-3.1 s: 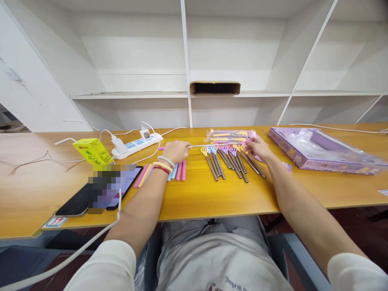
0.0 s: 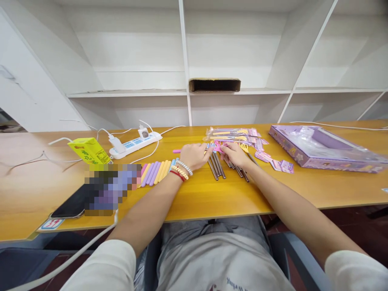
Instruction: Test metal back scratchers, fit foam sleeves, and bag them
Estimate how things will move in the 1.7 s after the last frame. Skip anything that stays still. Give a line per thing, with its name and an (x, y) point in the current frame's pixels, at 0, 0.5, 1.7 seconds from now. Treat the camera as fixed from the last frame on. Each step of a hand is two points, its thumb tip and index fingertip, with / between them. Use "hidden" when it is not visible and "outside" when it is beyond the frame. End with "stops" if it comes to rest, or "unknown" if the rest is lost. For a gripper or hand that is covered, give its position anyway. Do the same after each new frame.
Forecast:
pink telescopic metal back scratcher: (201, 150) (227, 145) (244, 137)
left hand: (212, 148)/(204, 151) (214, 156)/(207, 157) (206, 159)/(200, 158)
right hand: (220, 146)/(222, 154) (238, 134)/(239, 140) (243, 132)/(241, 137)

